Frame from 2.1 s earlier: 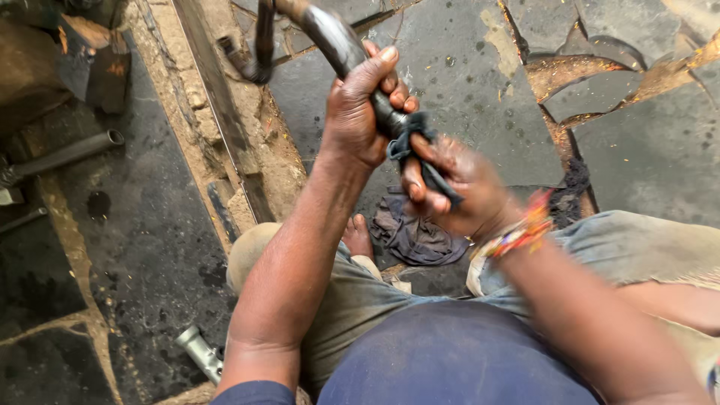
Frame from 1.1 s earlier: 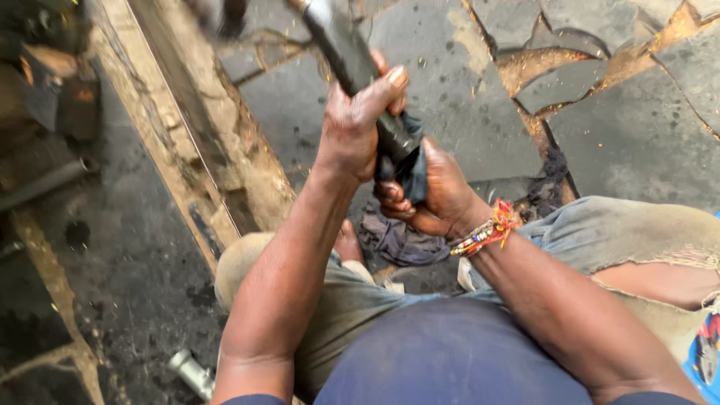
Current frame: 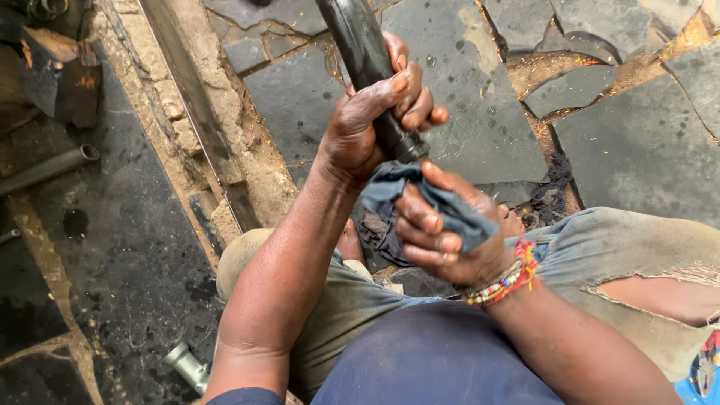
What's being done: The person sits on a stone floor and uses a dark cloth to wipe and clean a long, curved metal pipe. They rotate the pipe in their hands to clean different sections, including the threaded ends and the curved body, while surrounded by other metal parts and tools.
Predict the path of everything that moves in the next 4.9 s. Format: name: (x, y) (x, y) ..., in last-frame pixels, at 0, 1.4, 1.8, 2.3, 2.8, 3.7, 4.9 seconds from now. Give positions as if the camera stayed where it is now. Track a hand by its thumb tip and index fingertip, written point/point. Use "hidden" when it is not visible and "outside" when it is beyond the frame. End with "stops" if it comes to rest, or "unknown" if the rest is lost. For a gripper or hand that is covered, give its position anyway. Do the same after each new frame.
curved metal pipe: (357, 39) (338, 31) (366, 24) (356, 22) (320, 38) (348, 57) (340, 11)
dark blue-grey wiping cloth: (425, 200) (445, 157) (370, 170) (428, 164) (408, 164) (441, 142) (457, 190)
left hand: (398, 82)/(397, 66) (369, 31)/(367, 50) (408, 55)/(399, 63) (385, 39)/(399, 50) (400, 74)/(390, 84) (399, 86)/(395, 92) (360, 22)/(360, 40)
right hand: (436, 194)/(427, 202) (449, 152)/(439, 151) (387, 174)/(399, 166) (444, 158)/(428, 169) (418, 167)/(421, 164) (412, 184)/(425, 182) (460, 188)/(437, 162)

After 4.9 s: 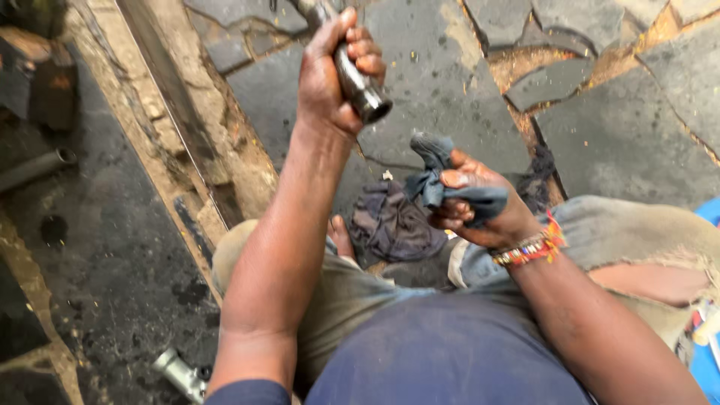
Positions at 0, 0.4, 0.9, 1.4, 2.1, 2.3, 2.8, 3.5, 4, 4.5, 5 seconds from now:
curved metal pipe: (323, 13) (317, 30) (269, 38) (291, 37) (305, 45) (310, 44) (322, 38) (339, 31) (301, 56) (309, 47) (317, 19)
dark blue-grey wiping cloth: (444, 182) (478, 136) (473, 195) (450, 190) (424, 142) (382, 133) (369, 174) (369, 190) (388, 137) (412, 118) (371, 170)
left hand: (343, 23)/(343, 41) (342, 24)/(343, 43) (319, 25)/(318, 39) (333, 29)/(334, 42) (353, 40)/(350, 54) (358, 43)/(355, 53) (353, 35)/(354, 54) (357, 46)/(359, 57) (347, 48)/(346, 66) (352, 51)/(347, 59) (364, 36)/(356, 38)
right hand: (447, 179)/(424, 156) (446, 188)/(450, 158) (472, 202)/(477, 189) (450, 188)/(442, 175) (439, 143)/(433, 131) (384, 155)/(379, 126) (380, 145)/(369, 146) (372, 171)/(361, 171) (379, 140)/(375, 137) (405, 148)/(404, 143) (397, 155)/(395, 151)

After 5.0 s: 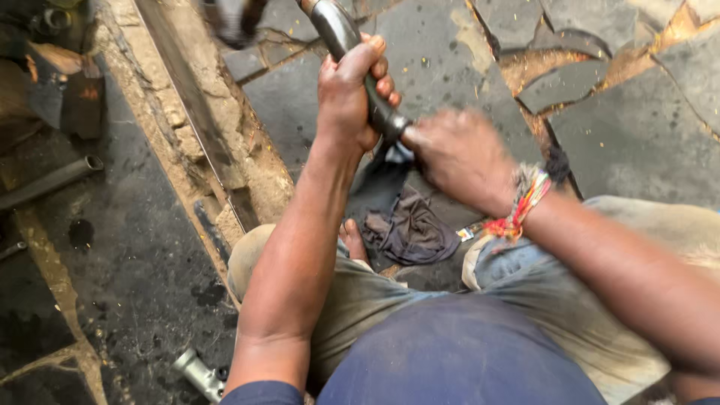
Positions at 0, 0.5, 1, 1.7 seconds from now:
curved metal pipe: (331, 23) (349, 42) (328, 56) (355, 56)
dark blue-grey wiping cloth: (382, 174) (387, 172) (478, 85) (442, 163)
left hand: (377, 40)/(369, 41) (389, 48)/(389, 61) (396, 71)/(392, 79) (398, 67)/(395, 78)
right hand: (409, 160)/(407, 156) (393, 153)/(391, 164) (428, 151)/(438, 149) (442, 204)/(427, 169)

